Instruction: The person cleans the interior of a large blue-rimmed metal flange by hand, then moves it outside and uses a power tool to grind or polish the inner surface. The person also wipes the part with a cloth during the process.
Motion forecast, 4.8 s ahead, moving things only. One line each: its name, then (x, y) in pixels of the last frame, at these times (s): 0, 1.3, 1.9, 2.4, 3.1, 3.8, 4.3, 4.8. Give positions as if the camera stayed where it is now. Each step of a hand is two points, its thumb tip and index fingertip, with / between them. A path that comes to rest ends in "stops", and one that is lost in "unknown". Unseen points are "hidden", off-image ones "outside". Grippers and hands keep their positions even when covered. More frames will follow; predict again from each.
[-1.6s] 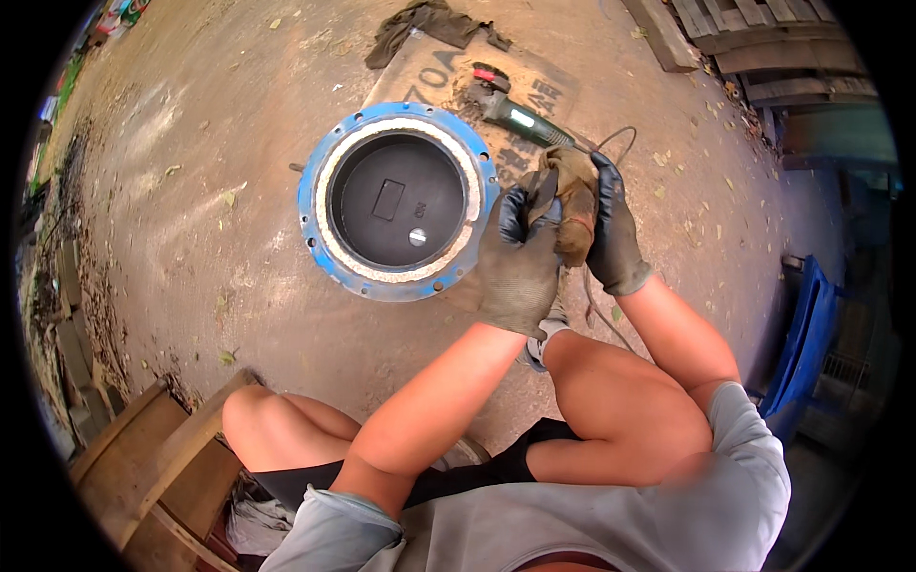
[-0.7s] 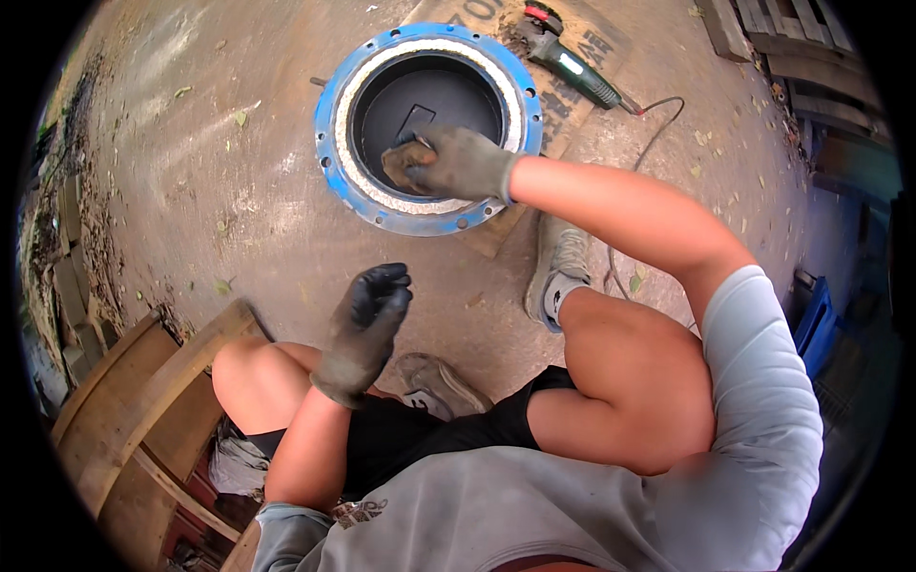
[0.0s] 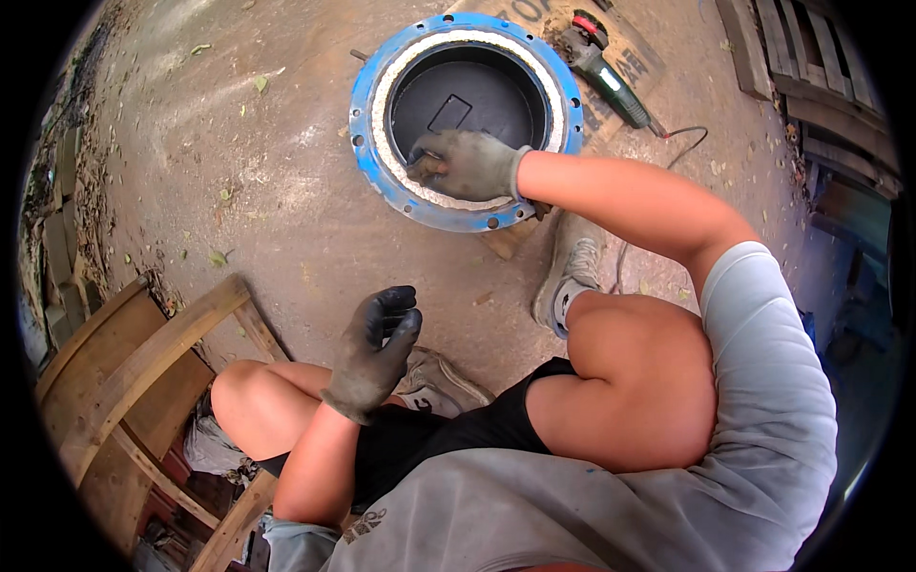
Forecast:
brown cloth rag: (425, 169) (564, 210) (641, 200) (718, 263) (618, 146) (501, 120) (480, 163) (478, 159)
left hand: (415, 318)/(409, 295) (413, 294)/(411, 277) (428, 187)/(430, 189) (423, 199)/(456, 162) (378, 285)/(382, 231) (372, 311)/(365, 262) (367, 311)/(355, 268) (385, 312)/(378, 270)
right hand: (429, 179)/(424, 164) (553, 207)/(544, 191) (646, 203)/(637, 190) (726, 247)/(713, 249) (629, 146)/(620, 121) (480, 168)/(467, 172) (494, 167)/(479, 172) (493, 169)/(486, 166)

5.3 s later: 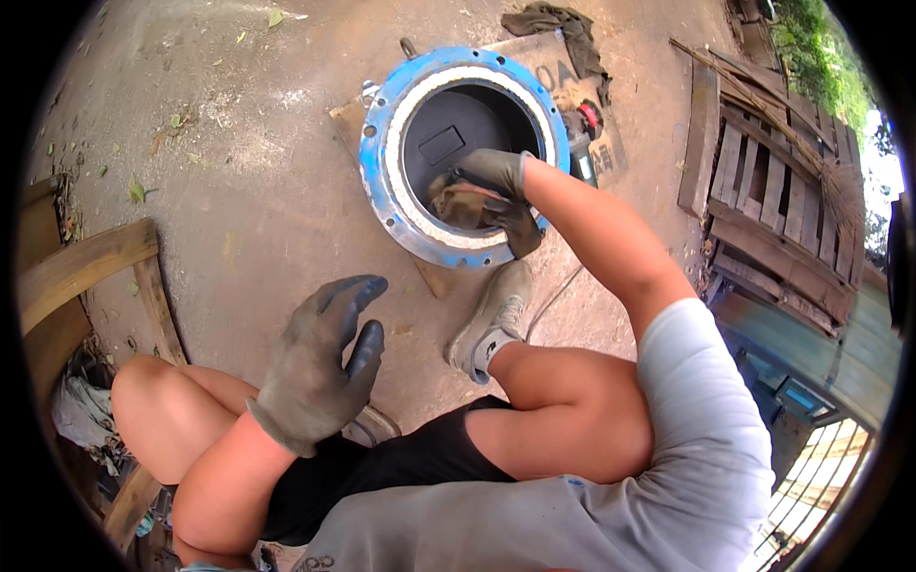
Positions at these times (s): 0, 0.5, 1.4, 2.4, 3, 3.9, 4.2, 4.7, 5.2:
brown cloth rag: (469, 204) (448, 200) (451, 203) (448, 194) (672, 313) (679, 368) (565, 522) (496, 556) (478, 511)
left hand: (365, 332)/(377, 284) (394, 339)/(410, 294) (404, 340)/(410, 301) (413, 351)/(415, 315) (418, 372)/(425, 334) (679, 369)/(657, 233) (463, 564)/(429, 511) outside outside/(403, 553)
right hand: (469, 192)/(464, 189) (459, 209)/(446, 198) (465, 212)/(447, 207) (470, 208)/(462, 206) (689, 321)/(691, 318) (726, 357)/(714, 299) (670, 531)/(542, 548) outside/(424, 546) (532, 459)/(471, 443)

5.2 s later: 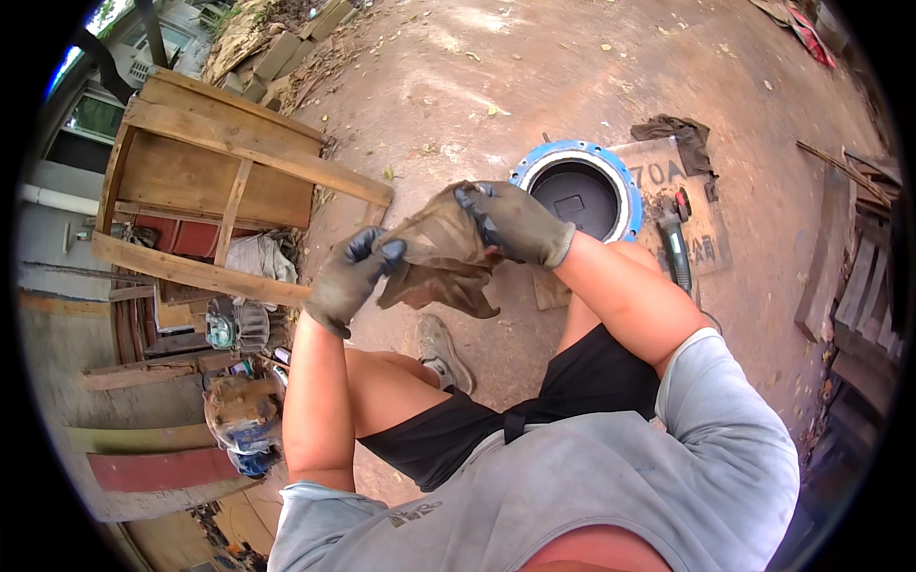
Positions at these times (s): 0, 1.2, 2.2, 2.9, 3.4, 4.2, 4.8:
brown cloth rag: (439, 253) (456, 247) (445, 254) (544, 200) (613, 271) (611, 287) (604, 275)
left hand: (398, 247)/(402, 246) (399, 207)/(404, 191) (403, 215)/(410, 208) (546, 238)/(547, 243) (618, 294)/(614, 300) (614, 302)/(617, 309) (607, 301)/(609, 307)
right hand: (463, 207)/(457, 218) (475, 196)/(472, 188) (483, 257)/(470, 237) (551, 145)/(548, 141) (575, 213)/(577, 212) (579, 243)/(576, 241) (574, 241)/(580, 246)

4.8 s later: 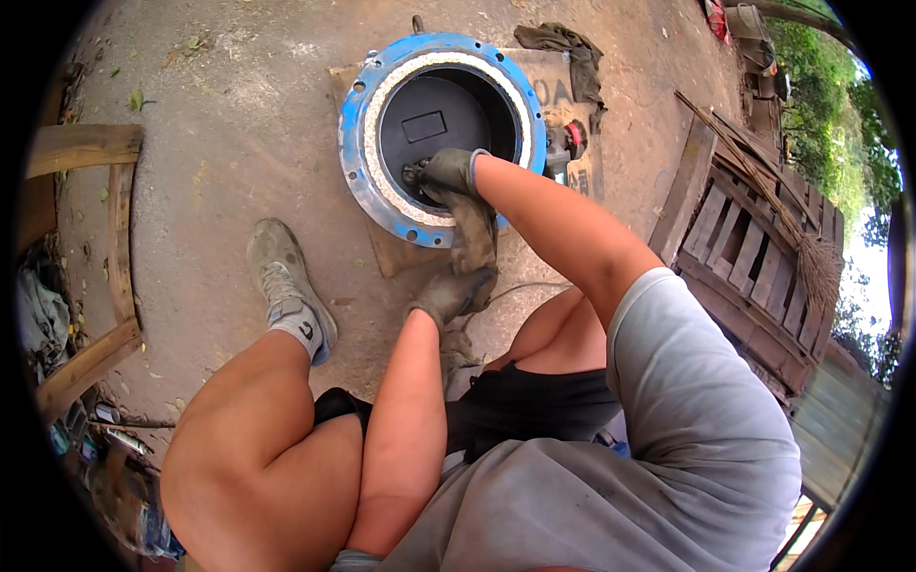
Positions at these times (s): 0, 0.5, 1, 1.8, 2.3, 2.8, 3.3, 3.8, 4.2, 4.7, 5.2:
brown cloth rag: (469, 226) (474, 236) (474, 228) (520, 227) (588, 262) (646, 188) (599, 166) stops
left hand: (490, 272)/(481, 269) (489, 268)/(477, 271) (488, 267)/(480, 263) (530, 263)/(523, 274) (575, 233)/(595, 242) (528, 235)/(520, 242) (487, 258)/(481, 267) (456, 257)/(456, 265) (463, 257)/(463, 267) stops
right hand: (424, 179)/(428, 182) (446, 182)/(427, 180) (447, 187)/(428, 183) (516, 165)/(502, 149) (579, 275)/(565, 228) (642, 185)/(650, 168) (486, 157)/(481, 138) (478, 141)/(480, 143) (475, 145)/(469, 137) (475, 139)/(465, 118) (460, 132)/(450, 114)

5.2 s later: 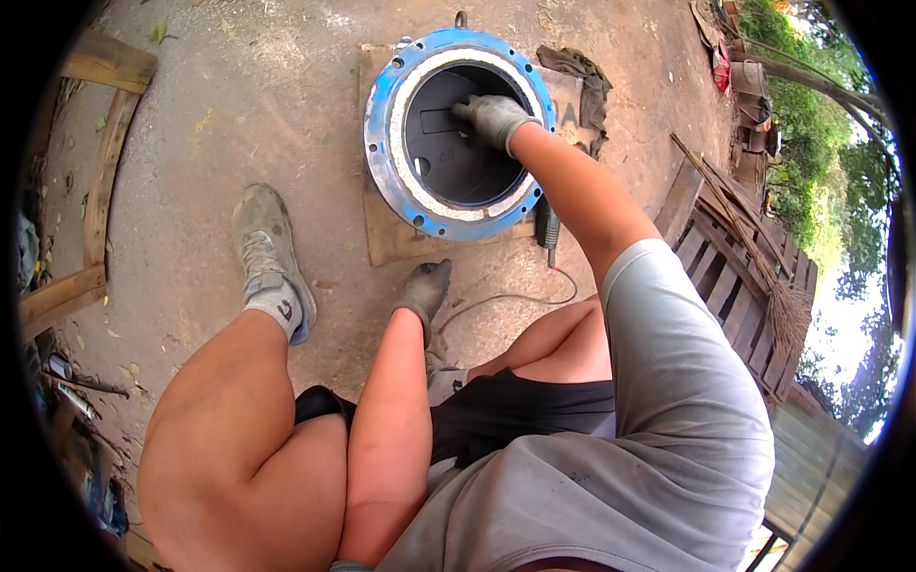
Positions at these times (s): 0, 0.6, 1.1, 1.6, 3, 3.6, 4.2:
brown cloth rag: (598, 184) (598, 184) (598, 184) (598, 184) (598, 184) (599, 199) (624, 263)
green angle grinder with red wire brush: (548, 217) (548, 217) (548, 217) (548, 217) (632, 226) (463, 204) (518, 173)
left hand: (448, 260)/(445, 272) (440, 257)/(439, 268) (442, 256)/(440, 264) (440, 253)/(441, 265) (599, 242)/(592, 230) (527, 226)/(525, 194) (623, 218)/(616, 188)
right hand: (467, 133)/(460, 114) (465, 133)/(455, 121) (464, 130)/(457, 119) (615, 123)/(615, 122) (646, 245)/(629, 228) (599, 205)/(600, 206) (651, 266)/(656, 257)

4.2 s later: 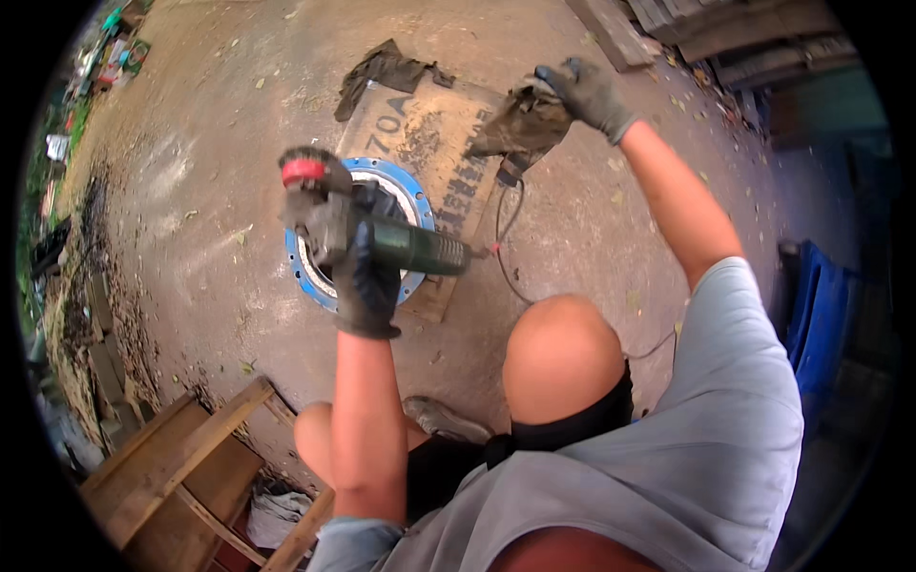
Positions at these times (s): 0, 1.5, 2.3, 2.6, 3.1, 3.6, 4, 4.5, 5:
brown cloth rag: (522, 126) (507, 240) (486, 316) (527, 285) (513, 270) (486, 301) (494, 325) (507, 292) (580, 281)
green angle grinder with red wire brush: (375, 233) (456, 248) (447, 256) (473, 267) (494, 310) (461, 276) (456, 252) (496, 269) (507, 186)
left hand: (361, 228)/(365, 196) (462, 245)/(492, 221) (438, 237)/(460, 213) (481, 231)/(488, 226) (482, 255)/(524, 260) (453, 242)/(492, 243) (425, 219)/(474, 227) (480, 226)/(519, 237) (471, 145)/(512, 161)
right hand: (539, 91)/(536, 78) (524, 225)/(510, 226) (488, 296)/(478, 287) (537, 263)/(534, 250) (513, 267)/(527, 237) (478, 312)/(486, 288) (483, 348)/(482, 335) (504, 315)/(505, 298) (571, 295)/(578, 271)

